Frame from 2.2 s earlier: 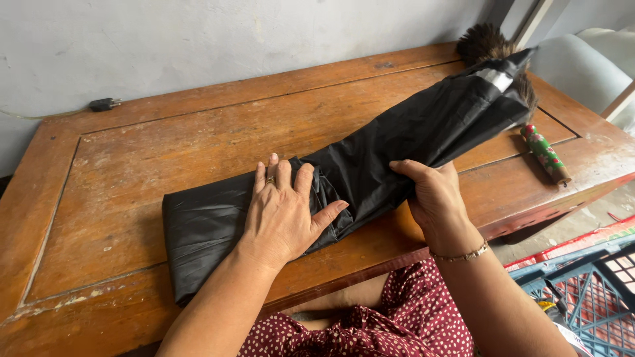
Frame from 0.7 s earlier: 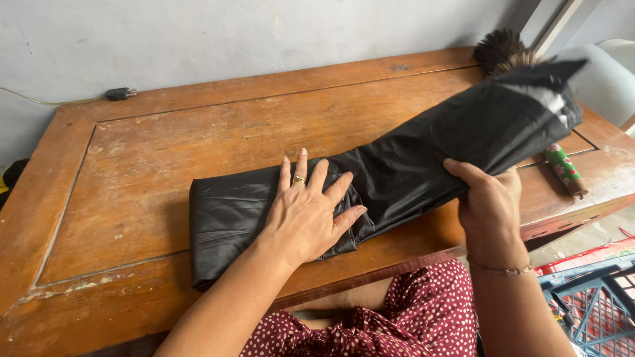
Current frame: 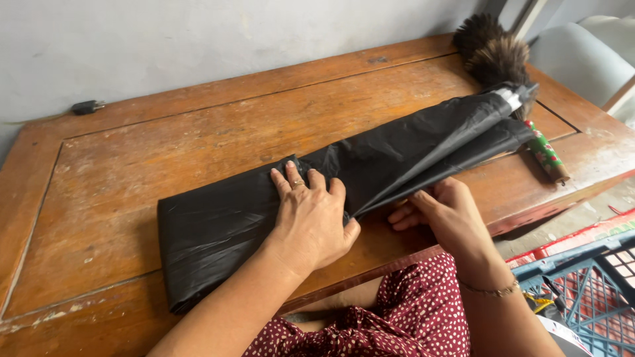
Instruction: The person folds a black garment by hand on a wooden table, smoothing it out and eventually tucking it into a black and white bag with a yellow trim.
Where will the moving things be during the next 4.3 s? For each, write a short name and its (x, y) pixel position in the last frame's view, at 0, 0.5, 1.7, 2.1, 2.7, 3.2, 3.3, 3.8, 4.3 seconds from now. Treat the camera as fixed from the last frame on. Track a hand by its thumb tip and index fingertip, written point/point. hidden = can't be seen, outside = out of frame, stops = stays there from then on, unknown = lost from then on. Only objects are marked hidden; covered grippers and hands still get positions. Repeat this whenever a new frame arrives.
black garment with silver stripe: (347, 174) (349, 163) (351, 164) stops
left hand: (354, 231)/(333, 189) (338, 220)/(359, 169) (336, 210)/(372, 174) (346, 207)/(362, 167) (376, 209)/(354, 176) (363, 209)/(370, 177) (363, 209)/(370, 178) (355, 211)/(373, 178) (353, 213)/(371, 179)
right hand: (410, 201)/(399, 196) (407, 200)/(410, 216) (490, 182)/(501, 188) (444, 248)/(448, 231) (377, 213)/(396, 214) (388, 194)/(400, 197) (388, 189)/(392, 185) (406, 171)/(403, 161) (458, 148)/(465, 137)

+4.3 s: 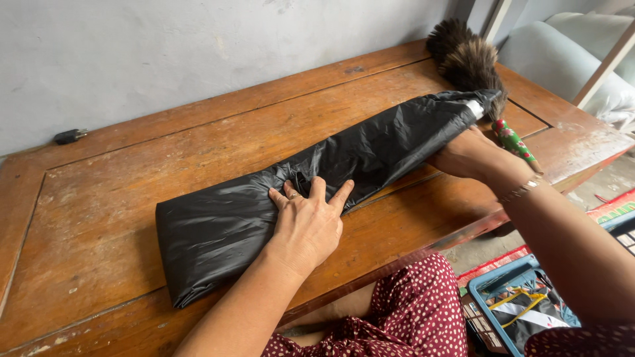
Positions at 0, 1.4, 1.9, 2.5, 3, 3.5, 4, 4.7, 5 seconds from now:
black garment with silver stripe: (332, 171) (313, 171) (312, 170) (315, 168) (323, 166) (322, 166) (324, 167) (284, 167) (279, 176)
left hand: (335, 224)/(350, 189) (340, 223)/(350, 185) (340, 222)/(350, 184) (339, 222)/(358, 183) (336, 223)/(357, 180) (336, 221)/(360, 176) (335, 221)/(359, 177) (296, 173)/(309, 165) (272, 165)/(279, 156)
right hand: (432, 152)/(438, 140) (418, 138)/(424, 123) (415, 149)/(461, 138) (438, 120)/(455, 108) (412, 106)/(424, 105) (393, 127)/(399, 129) (360, 158)/(381, 144) (373, 194)/(346, 152) (366, 205)/(326, 166)

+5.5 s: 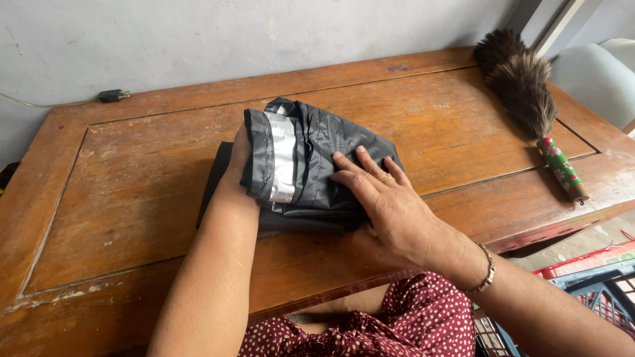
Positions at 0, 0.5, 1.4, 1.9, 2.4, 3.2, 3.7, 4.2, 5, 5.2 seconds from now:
black garment with silver stripe: (308, 171) (312, 168) (314, 178) (309, 184) (309, 192) (305, 203) (310, 217) (322, 220) stops
left hand: (281, 120)/(296, 132) (228, 109)/(226, 101) (268, 205)/(206, 170) (244, 242)/(228, 196) (259, 214)/(245, 203) (257, 208)/(225, 182) (262, 244)/(251, 268) (299, 240)/(321, 175) (303, 227)/(313, 195) (310, 228)/(320, 193)
right hand: (360, 240)/(333, 180) (339, 235)/(303, 186) (320, 212)/(298, 182) (322, 230)/(294, 211) (335, 280)/(301, 216) (307, 319)/(281, 243) (311, 306)/(321, 226) (339, 290)/(328, 256) (334, 311)/(312, 281) (336, 308)/(311, 282)

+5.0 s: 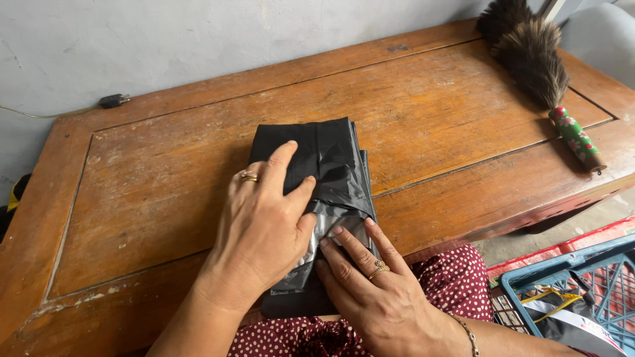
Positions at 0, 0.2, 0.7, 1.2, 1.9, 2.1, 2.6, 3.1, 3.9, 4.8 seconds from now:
black garment with silver stripe: (322, 210) (321, 211) (309, 202) (302, 207) (298, 218) (299, 215) (295, 215) (314, 217) (322, 228) (333, 225)
left hand: (307, 218)/(314, 185) (314, 218)/(321, 183) (339, 227)/(344, 200) (340, 233)/(339, 208) (247, 261)/(252, 237) (255, 258)/(248, 243) (256, 260)/(231, 230) (311, 331)/(285, 242) (316, 297)/(300, 254) (315, 268)/(325, 259)
right hand: (343, 299)/(320, 271) (345, 296)/(318, 272) (337, 293)/(317, 275) (326, 329)/(353, 249) (333, 322)/(334, 249) (333, 322)/(332, 250) (333, 322)/(330, 251) (354, 319)/(344, 251) (389, 303)/(361, 260) (446, 289)/(400, 244)

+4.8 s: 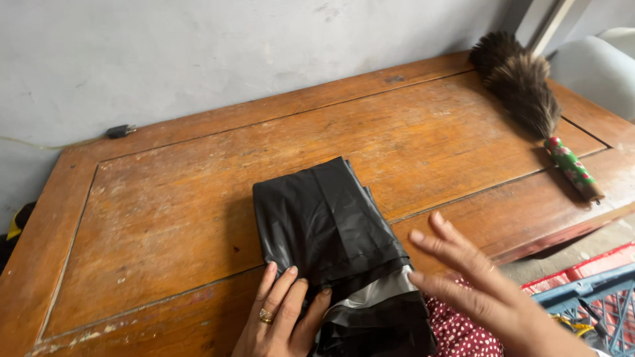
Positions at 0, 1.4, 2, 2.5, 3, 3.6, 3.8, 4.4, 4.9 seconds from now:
black garment with silver stripe: (337, 260) (328, 249) (340, 259) (341, 257) (338, 258) (341, 262) (337, 259) (340, 240) (333, 225)
left hand: (319, 305)/(330, 296) (339, 311)/(328, 298) (308, 295)/(321, 294) (330, 309)/(329, 298) unknown
right hand: (454, 333)/(405, 283) (389, 286)/(346, 240) (397, 333)/(384, 309) (396, 334)/(379, 315) (388, 330)/(382, 312) (390, 322)/(382, 309) (399, 313)/(379, 304) (384, 253)/(387, 262) (361, 205)/(391, 232)

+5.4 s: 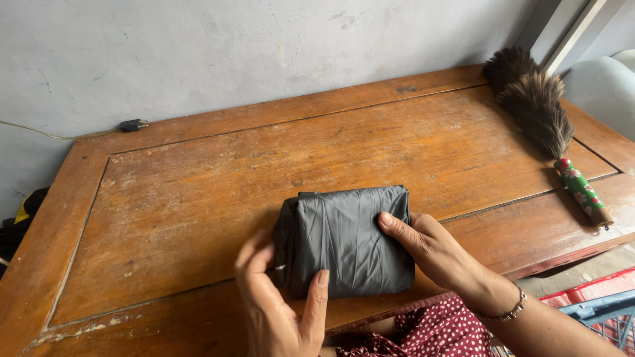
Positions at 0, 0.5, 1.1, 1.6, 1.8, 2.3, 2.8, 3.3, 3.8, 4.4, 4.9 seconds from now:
black garment with silver stripe: (345, 241) (355, 239) (353, 247) (353, 250) (354, 254) (337, 251) (322, 245) (322, 246) (323, 250) (326, 307) (328, 303)
left hand: (322, 281)/(271, 248) (352, 275)/(302, 227) (340, 300)/(289, 271) (363, 296)/(293, 252) (335, 282)/(291, 256) (305, 273)/(285, 257) (281, 252)/(238, 237) (278, 255)/(231, 236) (274, 255)/(241, 233) outside/(259, 239) (294, 334)/(290, 307)
right hand: (381, 222)/(369, 251) (388, 219)/(374, 241) (390, 228)/(368, 244) (389, 230)/(370, 248) (392, 234)/(376, 256) (353, 216)/(363, 169) (315, 203)/(316, 209) (309, 200)/(345, 199) (285, 208)/(337, 213) outside/(380, 274) (362, 351)/(345, 265)

